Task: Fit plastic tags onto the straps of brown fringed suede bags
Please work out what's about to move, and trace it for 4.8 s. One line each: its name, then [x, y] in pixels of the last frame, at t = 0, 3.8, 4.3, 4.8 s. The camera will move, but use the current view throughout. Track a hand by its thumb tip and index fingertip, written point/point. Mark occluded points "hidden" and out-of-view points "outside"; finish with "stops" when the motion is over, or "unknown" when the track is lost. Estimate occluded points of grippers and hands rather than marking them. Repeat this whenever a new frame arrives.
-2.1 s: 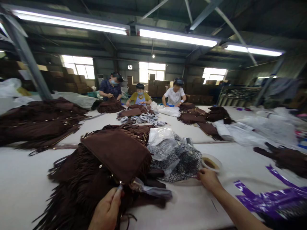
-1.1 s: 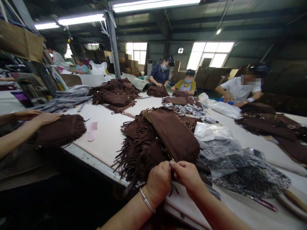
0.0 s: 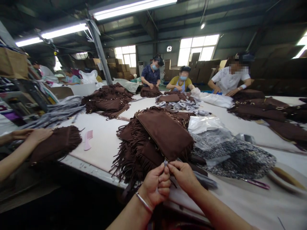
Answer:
brown fringed suede bag: hidden [175, 125] [169, 129] [167, 132]
left hand: [164, 164]/[166, 171] [173, 102]/[172, 103] [169, 152]/[168, 152] [176, 159]/[177, 162]

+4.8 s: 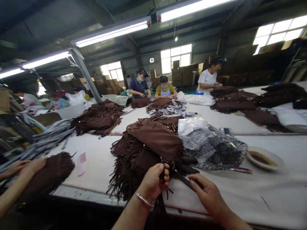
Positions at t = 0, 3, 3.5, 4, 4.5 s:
small translucent plastic tag: hidden hidden [195, 139] [194, 148] [179, 176]
left hand: [165, 164]/[168, 167] [167, 166]/[168, 172] [168, 167]/[167, 172] [168, 167]/[169, 169] [174, 171]/[175, 176]
right hand: [191, 181]/[187, 180] [189, 134]/[191, 136] [199, 141]/[197, 141] [196, 145]/[199, 148] [180, 174]/[178, 173]

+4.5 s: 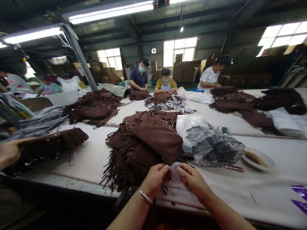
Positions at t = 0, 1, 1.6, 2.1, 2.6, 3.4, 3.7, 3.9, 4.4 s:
brown fringed suede bag: [153, 136] [156, 138] [156, 139] [159, 143] [158, 143] [155, 138] [154, 137] stops
small translucent plastic tag: [175, 171] [175, 181] [175, 183] [167, 182] [165, 180] [161, 164] [158, 163] [159, 167] [159, 166]
left hand: [171, 167]/[171, 171] [170, 164]/[171, 167] [170, 166]/[171, 169] [163, 172]/[166, 175] [165, 172]/[165, 179] [164, 164]/[164, 168] [161, 165]/[162, 168] [162, 170]/[162, 170] [159, 167]/[162, 172]
right hand: [177, 169]/[174, 169] [176, 187]/[176, 190] [174, 185]/[176, 190] unknown

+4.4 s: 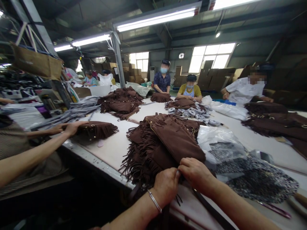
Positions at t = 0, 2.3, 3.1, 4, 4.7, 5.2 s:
brown fringed suede bag: [177, 139] [178, 143] [175, 142] [176, 146] [176, 148] [176, 150]
small translucent plastic tag: [179, 172] [182, 171] [179, 174] [180, 181] [181, 189] [180, 191]
left hand: [180, 173]/[181, 179] [183, 173]/[181, 181] [176, 179]/[178, 182] [179, 180]/[179, 187] [180, 184]/[180, 191] [178, 191]/[181, 201]
right hand: [181, 172]/[180, 174] [280, 202]/[282, 209] [180, 172]/[182, 182] [185, 182]/[181, 185] [188, 192]/[187, 201] [181, 186]/[182, 200]

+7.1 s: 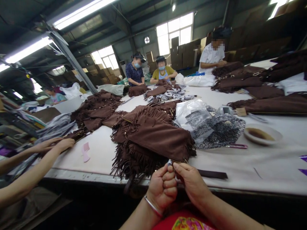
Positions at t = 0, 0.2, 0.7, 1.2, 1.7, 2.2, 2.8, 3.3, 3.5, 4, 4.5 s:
brown fringed suede bag: [158, 136] [159, 137] [158, 136] [158, 136] [158, 136] [157, 135] [155, 135] [155, 137] [155, 140] stops
small translucent plastic tag: [170, 163] [171, 164] [170, 163] [170, 163] [171, 164] [171, 164] [169, 164] [171, 168] [170, 169] stops
left hand: [168, 166]/[167, 172] [168, 165]/[169, 172] [168, 165]/[168, 171] [168, 165]/[168, 171] [169, 164]/[170, 171] [170, 166]/[171, 172] [167, 166]/[166, 172] [172, 169]/[173, 179] [171, 172]/[174, 183] [169, 170]/[171, 179] [171, 171]/[173, 180]
right hand: [174, 165]/[172, 171] [174, 164]/[173, 169] [173, 164]/[170, 164] [175, 163]/[175, 166] [180, 167]/[184, 167] [178, 169]/[179, 170] [175, 166]/[172, 170] [173, 164]/[173, 173] [171, 167]/[172, 173] [171, 168]/[169, 171] [170, 170]/[166, 174]

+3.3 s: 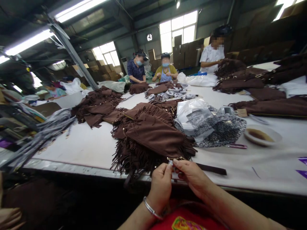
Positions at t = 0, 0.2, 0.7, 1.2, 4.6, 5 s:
brown fringed suede bag: [156, 134] [156, 137] [155, 137] [154, 138] hidden [158, 141]
right hand: [173, 160]/[173, 169] [171, 163]/[172, 169] [171, 164]/[168, 167] [170, 165]/[166, 170] [233, 130]/[233, 135] unknown

